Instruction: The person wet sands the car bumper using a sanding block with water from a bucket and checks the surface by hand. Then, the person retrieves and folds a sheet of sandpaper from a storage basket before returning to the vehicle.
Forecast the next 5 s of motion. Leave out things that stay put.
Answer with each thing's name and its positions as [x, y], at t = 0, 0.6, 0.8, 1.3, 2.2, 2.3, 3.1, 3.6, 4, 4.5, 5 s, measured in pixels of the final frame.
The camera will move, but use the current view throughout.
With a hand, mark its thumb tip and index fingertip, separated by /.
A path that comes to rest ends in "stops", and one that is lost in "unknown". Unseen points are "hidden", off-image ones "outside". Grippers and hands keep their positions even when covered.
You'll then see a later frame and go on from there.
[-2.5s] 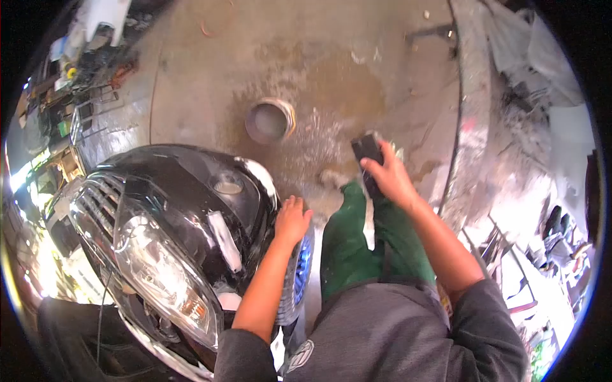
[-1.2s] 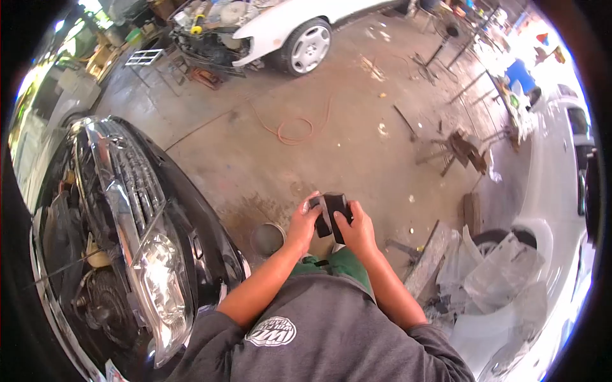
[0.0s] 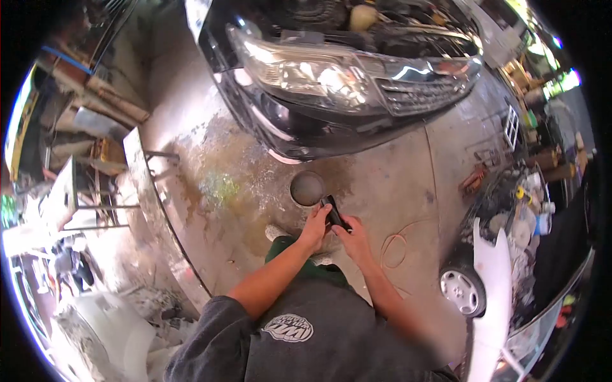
black sanding block wrapped in sandpaper: [334, 213] [287, 203] [283, 187] [285, 179] [297, 164] [286, 163] [303, 164] [288, 163] [295, 164] [284, 163] [290, 165]
left hand: [328, 208]/[330, 207] [283, 195]/[282, 195] [280, 181]/[279, 184] [279, 175]/[277, 176] [285, 161]/[280, 165] [277, 160]/[272, 164] [291, 163]/[285, 167] [278, 160]/[272, 162] [284, 162]/[278, 166] [276, 159]/[272, 159] [282, 161]/[279, 161]
right hand: [335, 230]/[342, 216] [303, 206]/[306, 199] [307, 197]/[307, 195] [302, 183]/[305, 186] [311, 178]/[312, 170] stops

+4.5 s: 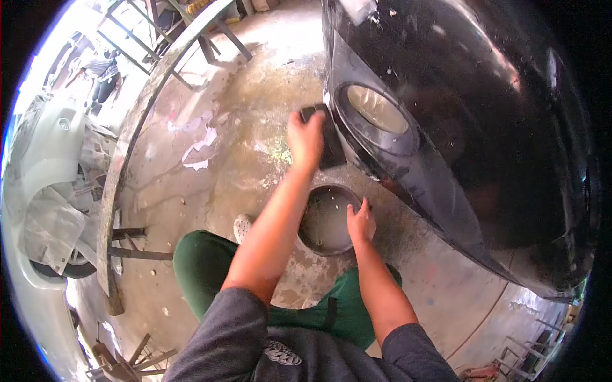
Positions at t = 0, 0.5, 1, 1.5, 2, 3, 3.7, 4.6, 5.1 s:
black sanding block wrapped in sandpaper: [327, 138] [336, 151] [316, 120] [323, 138] [323, 114] [318, 114] [321, 124] [314, 133] [317, 138]
left hand: [319, 115]/[315, 113] [327, 130]/[323, 127] [317, 100]/[317, 99] [321, 114]/[318, 110] [317, 91]/[312, 89] [315, 107]/[310, 107] [309, 91]/[304, 91] [313, 105]/[309, 103] [313, 109]/[310, 107]
right hand: [351, 206]/[366, 197] [351, 205]/[365, 197] [350, 207]/[365, 199] [348, 205]/[364, 197] [313, 221]/[317, 218] [363, 212]/[373, 207] [356, 213]/[374, 205] stops

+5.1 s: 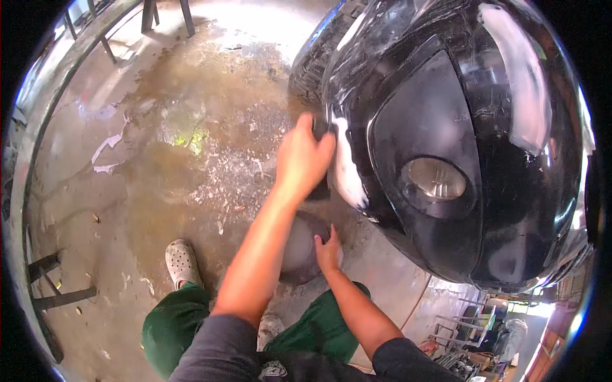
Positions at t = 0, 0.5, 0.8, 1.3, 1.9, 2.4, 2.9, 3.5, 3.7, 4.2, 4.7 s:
black sanding block wrapped in sandpaper: [323, 172] [317, 149] [319, 156] [332, 169] [339, 162] [346, 166] [338, 130] [325, 132] [332, 166] [305, 130] [266, 173]
left hand: [328, 136]/[315, 127] [317, 112]/[307, 107] [322, 117]/[309, 109] [338, 133]/[323, 125] [340, 118]/[322, 111] [344, 128]/[326, 118] [336, 97]/[322, 90] [330, 97]/[315, 90] [335, 129]/[318, 118] [309, 99]/[295, 93] [257, 152]/[253, 152]
right hand: [317, 236]/[334, 225] [317, 237]/[334, 226] [317, 237]/[334, 226] [317, 235]/[335, 222] [317, 236]/[334, 223] [316, 234]/[335, 221] [317, 235]/[333, 224] [317, 237]/[334, 224] [316, 236]/[333, 223] [320, 234]/[339, 221] [274, 247]/[273, 251]

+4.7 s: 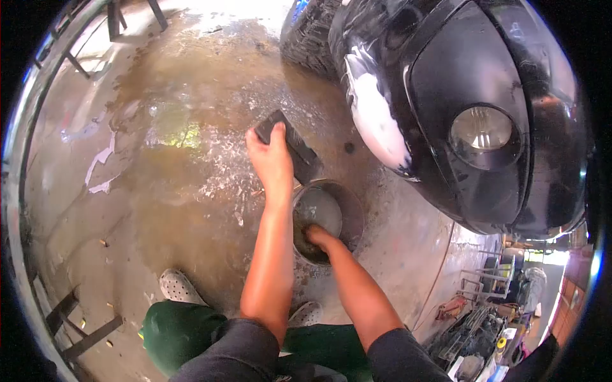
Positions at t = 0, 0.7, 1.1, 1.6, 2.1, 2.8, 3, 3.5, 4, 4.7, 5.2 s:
black sanding block wrapped in sandpaper: [290, 146] [271, 109] [272, 106] [295, 116] [303, 128] [308, 129] [310, 131] [319, 155] [372, 223] [381, 242] [404, 237]
left hand: [276, 124]/[270, 125] [249, 86]/[247, 90] [252, 83]/[250, 87] [279, 91]/[276, 93] [292, 104]/[287, 104] [297, 105]/[291, 106] [299, 106]/[291, 107] [319, 129]/[313, 126] [382, 216]/[381, 203] [370, 208]/[368, 211] [391, 222]/[395, 221]
right hand: [301, 227]/[300, 232] [334, 98]/[350, 53] [341, 120]/[355, 75] [365, 170]/[377, 125] [372, 196]/[388, 158] [346, 148]/[376, 109] [343, 155]/[373, 117] [373, 197]/[387, 166] [371, 234]/[394, 217] [386, 249]/[401, 233] [400, 244]/[417, 229]

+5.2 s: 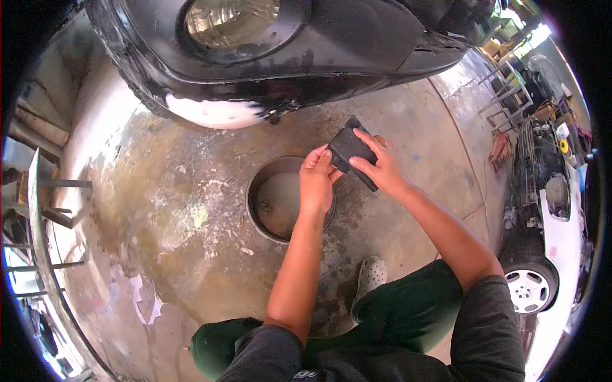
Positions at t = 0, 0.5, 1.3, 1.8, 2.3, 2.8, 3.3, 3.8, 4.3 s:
black sanding block wrapped in sandpaper: [352, 150] [352, 151] [313, 161] [255, 145] [178, 128] [156, 124] [157, 132] [161, 134] [140, 115]
left hand: [326, 151]/[332, 145] [329, 150]/[335, 145] [282, 150]/[283, 148] [198, 124]/[205, 118] [198, 131]/[209, 116] [201, 131]/[209, 114] stops
right hand: [352, 161]/[356, 132] [351, 163]/[355, 132] [313, 174]/[313, 149] [290, 214]/[288, 196] [191, 137]/[165, 123] [170, 132]/[147, 120] [170, 137]/[155, 135] [171, 134]/[164, 139] [148, 115]/[137, 118]

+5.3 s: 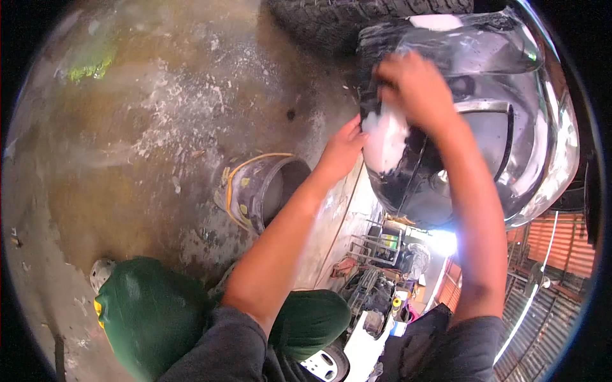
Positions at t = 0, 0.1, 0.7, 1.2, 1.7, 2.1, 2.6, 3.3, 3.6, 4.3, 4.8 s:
black sanding block wrapped in sandpaper: [384, 76] [387, 63] [381, 121] [395, 67] [387, 92] [382, 128] [384, 94] [387, 128] [356, 222] [340, 232] hidden
left hand: [368, 132]/[361, 114] [366, 135]/[359, 116] [368, 135]/[362, 115] [367, 134]/[362, 119] [352, 110]/[360, 119] [350, 106]/[361, 116] [350, 109]/[365, 121] [355, 86]/[359, 99] [397, 77]/[387, 47] [400, 173]/[385, 139] [381, 190]/[364, 160]
right hand: [388, 96]/[384, 81] [388, 74]/[386, 58] [389, 133]/[384, 119] [397, 77]/[395, 60] [388, 100]/[385, 84] [373, 134]/[385, 115] [378, 96]/[391, 86] [377, 130]/[396, 117] [350, 228]/[363, 215] [333, 236]/[345, 225] [249, 201]/[251, 196]

